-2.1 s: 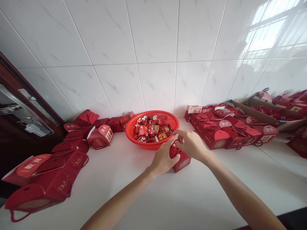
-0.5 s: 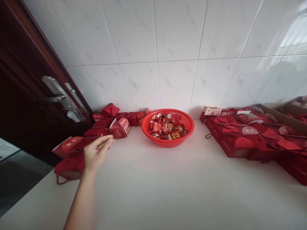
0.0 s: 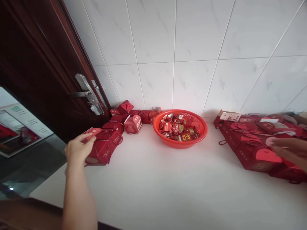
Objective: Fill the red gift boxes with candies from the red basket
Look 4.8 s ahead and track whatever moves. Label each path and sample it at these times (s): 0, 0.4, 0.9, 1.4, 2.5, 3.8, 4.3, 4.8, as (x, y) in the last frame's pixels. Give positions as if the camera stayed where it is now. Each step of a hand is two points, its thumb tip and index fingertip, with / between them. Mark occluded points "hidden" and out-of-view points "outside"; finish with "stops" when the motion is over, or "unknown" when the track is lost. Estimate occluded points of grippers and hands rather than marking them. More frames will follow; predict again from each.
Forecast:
red gift box with cord handles: (98, 153) (139, 155) (174, 156) (177, 160) (176, 166) (176, 170) (177, 170) (175, 168)

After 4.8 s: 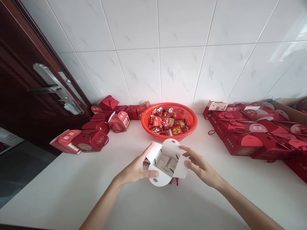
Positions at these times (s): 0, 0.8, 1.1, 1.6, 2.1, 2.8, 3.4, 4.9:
red gift box with cord handles: (166, 165) (169, 160) stops
left hand: (160, 173)/(155, 142) (161, 155)/(163, 138) (155, 143)/(157, 137) (156, 117)/(162, 113) (167, 108)/(165, 112) (164, 117)/(165, 116) (166, 117)/(169, 114) (178, 110)/(174, 111)
right hand: (184, 159)/(178, 149) (184, 151)/(181, 147) (181, 160)/(177, 151) (183, 164)/(181, 155) (181, 119)/(180, 120) (182, 109)/(184, 111) (184, 110)/(185, 111) (187, 111)/(187, 111)

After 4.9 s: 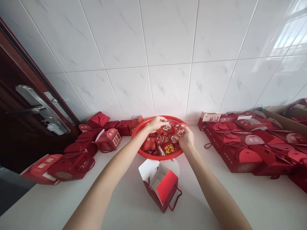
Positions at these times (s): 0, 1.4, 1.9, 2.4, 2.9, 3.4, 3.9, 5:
handful of red wrapped candies: (179, 131) (179, 131) (178, 131) (173, 129) (175, 129) (177, 128) (175, 128) hidden
left hand: (171, 124)/(168, 126) (159, 136)/(162, 134) (162, 128)/(164, 128) (166, 124)/(167, 121) (171, 126)/(171, 125) (165, 142)/(169, 140) (168, 132)/(164, 136) (154, 150)/(158, 150)
right hand: (180, 125)/(180, 126) (179, 125)/(181, 126) (179, 126)/(180, 126) (173, 126)/(176, 127) (175, 126)/(177, 127) (179, 126)/(181, 127) (179, 126)/(181, 127) unknown

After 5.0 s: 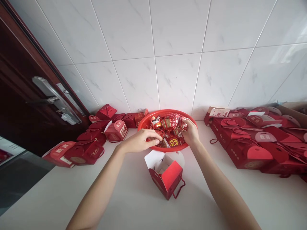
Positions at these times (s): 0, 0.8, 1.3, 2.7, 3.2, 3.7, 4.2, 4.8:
red gift box with cord handles: (165, 174) (165, 174) (165, 174) (165, 175) (166, 179) (167, 184) (164, 177) (164, 177)
handful of red wrapped candies: hidden (170, 125) (168, 126) (168, 159) (170, 169) (169, 170) (167, 169) (163, 167)
left hand: (160, 141)/(163, 142) (163, 133)/(161, 126) (163, 133)/(159, 123) (152, 175)/(155, 161) unknown

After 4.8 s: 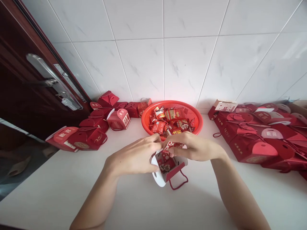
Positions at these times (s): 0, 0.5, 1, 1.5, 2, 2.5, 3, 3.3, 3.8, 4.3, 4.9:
red gift box with cord handles: (169, 166) (168, 163) (166, 165) (165, 166) (166, 167) (165, 167) (165, 167) (166, 166) (168, 166) (170, 165) (175, 167)
handful of red wrapped candies: (169, 156) (171, 156) (166, 159) (166, 165) (166, 172) (165, 169) (165, 169) (165, 168) (168, 168) (170, 165) hidden
left hand: (156, 166)/(164, 157) (156, 166)/(166, 149) (155, 167)/(163, 152) (156, 168)/(162, 155) (154, 168)/(164, 155) (154, 167)/(161, 156) (153, 167)/(162, 155) (154, 167)/(161, 156) (155, 169)/(159, 159) (158, 169)/(162, 157) (170, 175)/(177, 158)
right hand: (170, 152)/(166, 155) (173, 153)/(171, 157) (172, 157)/(170, 160) unknown

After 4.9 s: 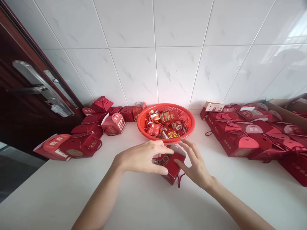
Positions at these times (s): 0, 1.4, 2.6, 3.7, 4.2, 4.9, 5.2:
red gift box with cord handles: (172, 165) (182, 166) (182, 166) (193, 156) (196, 159) (201, 156) (227, 160)
left hand: (167, 173)/(173, 157) (184, 166)/(180, 157) (160, 154)/(161, 151) (195, 150)/(194, 134) (192, 156)/(191, 152) (204, 166)/(198, 142) (191, 166)/(186, 162)
right hand: (177, 157)/(176, 145) (182, 156)/(181, 151) (214, 149)/(210, 144) (194, 140)/(191, 137) (195, 148)/(190, 139) (211, 140)/(204, 136) (249, 144)/(244, 141)

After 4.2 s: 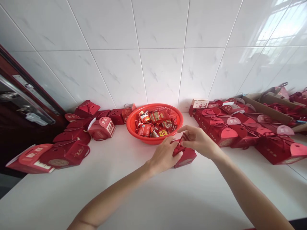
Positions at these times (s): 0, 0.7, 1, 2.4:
red gift box with cord handles: (184, 153) (188, 150) (211, 151) hidden
left hand: (181, 151)/(180, 147) (192, 158)/(185, 138) (180, 161)/(176, 158) (176, 182)/(169, 180)
right hand: (182, 143)/(177, 135) (196, 134)/(190, 132) (226, 134)/(223, 132) (224, 134)/(221, 134)

